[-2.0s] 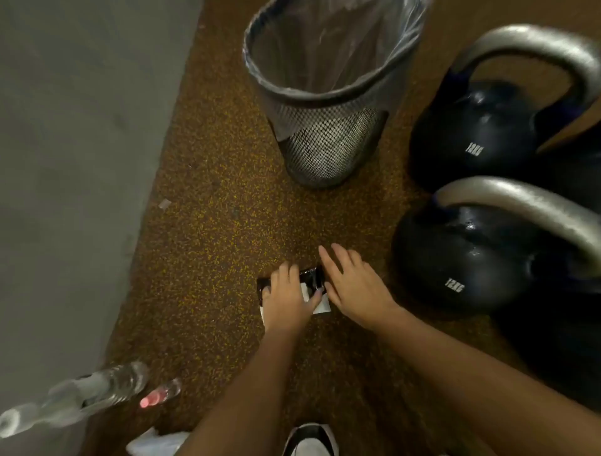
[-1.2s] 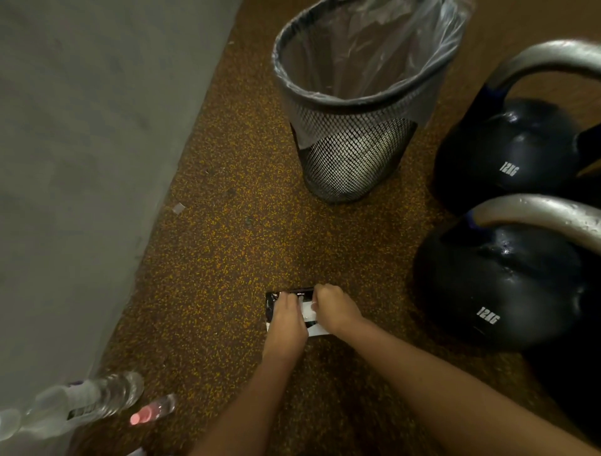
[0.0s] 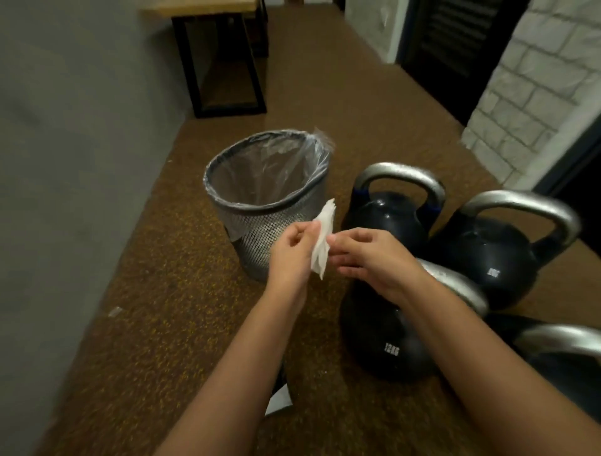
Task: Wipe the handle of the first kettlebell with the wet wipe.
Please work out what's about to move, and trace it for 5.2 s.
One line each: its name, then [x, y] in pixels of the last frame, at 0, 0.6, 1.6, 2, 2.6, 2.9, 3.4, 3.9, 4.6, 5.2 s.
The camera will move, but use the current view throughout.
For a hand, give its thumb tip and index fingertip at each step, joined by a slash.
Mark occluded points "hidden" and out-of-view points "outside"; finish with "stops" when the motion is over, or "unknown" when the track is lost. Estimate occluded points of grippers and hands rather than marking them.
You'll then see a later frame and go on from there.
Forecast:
white wet wipe: [323, 238] [468, 221] outside outside outside outside outside outside outside outside
left hand: [318, 224]/[323, 230] [444, 210]/[455, 209] outside outside outside outside outside outside outside outside
right hand: [325, 236]/[322, 241] [490, 218]/[472, 221] outside outside outside outside outside outside outside outside

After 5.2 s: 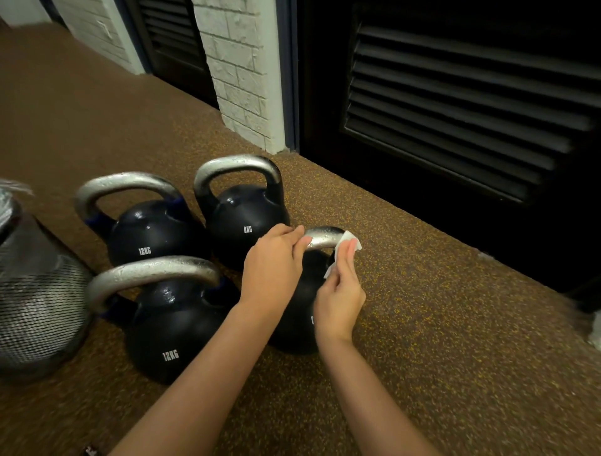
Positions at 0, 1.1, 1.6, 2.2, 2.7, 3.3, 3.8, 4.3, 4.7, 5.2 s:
white wet wipe: [345, 246] [338, 228] [344, 229] [348, 237] [351, 242] [344, 234] [350, 241] [345, 230] [348, 236] [341, 255]
right hand: [335, 266]/[348, 238] [359, 234]/[332, 223] [353, 237]/[329, 227] [346, 269]/[348, 235] [351, 264]/[351, 234] [358, 256]/[347, 227] [359, 253]/[349, 225] [343, 266]/[345, 229] [345, 271]/[345, 233] [353, 254]/[347, 253]

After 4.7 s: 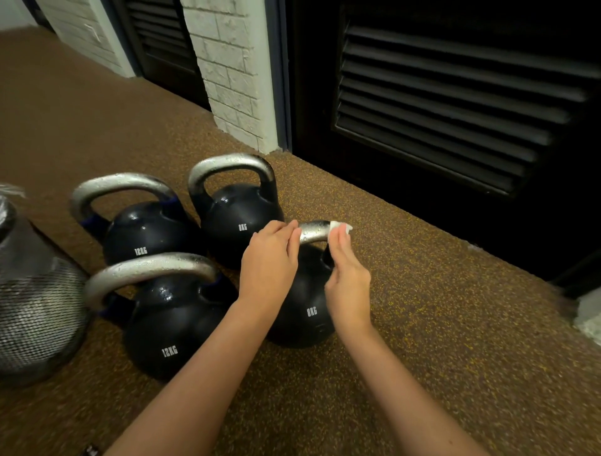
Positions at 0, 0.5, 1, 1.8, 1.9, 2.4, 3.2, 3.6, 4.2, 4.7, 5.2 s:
white wet wipe: [340, 229] [334, 247] [331, 247] [324, 219] [331, 220] [325, 220] [323, 218] [325, 224] [337, 228] [326, 223] [329, 222]
left hand: [298, 229]/[295, 223] [298, 230]/[296, 224] [297, 230]/[295, 223] [281, 236]/[277, 222] [278, 240]/[273, 227] stops
right hand: [339, 263]/[337, 226] [346, 246]/[340, 246] [316, 244]/[313, 257] [338, 252]/[326, 218] [345, 253]/[330, 218] [332, 231]/[312, 219] [343, 247]/[330, 212] [334, 269]/[324, 226] [338, 268]/[333, 228] [349, 238]/[327, 215] [353, 236]/[331, 214]

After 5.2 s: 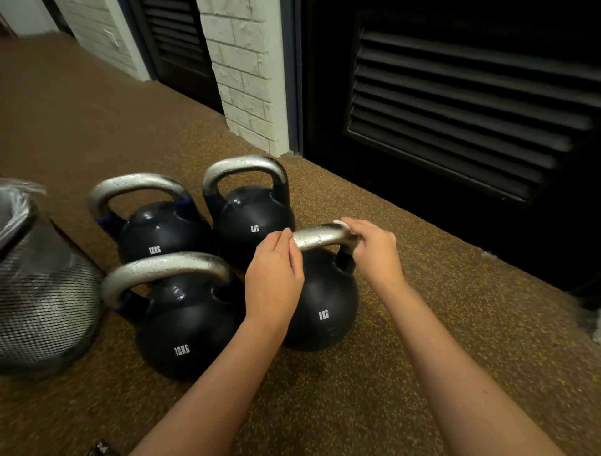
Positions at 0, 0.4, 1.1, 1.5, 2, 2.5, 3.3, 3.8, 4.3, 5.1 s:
white wet wipe: [343, 226] [354, 234] [358, 239] [357, 238] [350, 235] [342, 231] [338, 277] [341, 266] [344, 252] [322, 225]
right hand: [366, 240]/[345, 217] [363, 255]/[357, 224] [354, 269]/[360, 235] [355, 264]/[363, 233] [363, 240]/[342, 221] [351, 273]/[340, 229] [346, 283]/[346, 259] unknown

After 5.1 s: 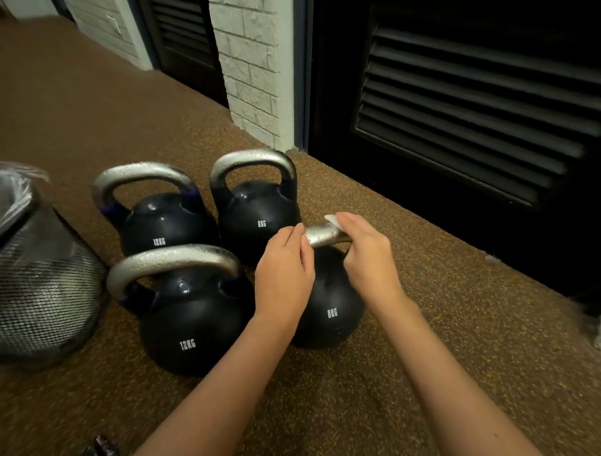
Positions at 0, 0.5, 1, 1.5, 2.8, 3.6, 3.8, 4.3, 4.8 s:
white wet wipe: [334, 221] [326, 221] [322, 222] [335, 223] [320, 221] [338, 255] [328, 252] [328, 254] [356, 232]
left hand: [305, 239]/[300, 223] [306, 258]/[291, 225] [303, 265]/[290, 229] [301, 266]/[290, 229] [298, 265]/[289, 228] [292, 266]/[290, 225] [291, 266]/[289, 225] [290, 268]/[290, 226] [284, 266]/[280, 226]
right hand: [355, 241]/[339, 213] [348, 243]/[327, 213] [348, 254]/[320, 217] [346, 246]/[330, 212] [345, 248]/[317, 212] [342, 263]/[338, 249] [328, 255]/[329, 245] [336, 260]/[334, 248] [368, 237]/[362, 212]

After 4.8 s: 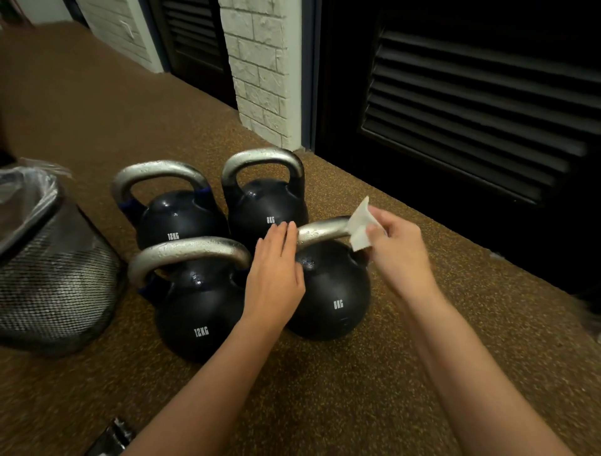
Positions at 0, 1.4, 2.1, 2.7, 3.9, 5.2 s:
white wet wipe: [362, 226] [330, 210] [326, 233] [307, 232] [301, 229] [282, 238]
left hand: [293, 258]/[290, 220] [320, 201]/[307, 185] [335, 256]/[315, 220] [310, 233]/[308, 223] [302, 229]/[307, 226] [280, 240]/[291, 232]
right hand: [373, 230]/[368, 207] [337, 213]/[339, 209] [373, 226]/[346, 205] [361, 224]/[341, 208] [341, 223]/[337, 203] [338, 224]/[334, 209]

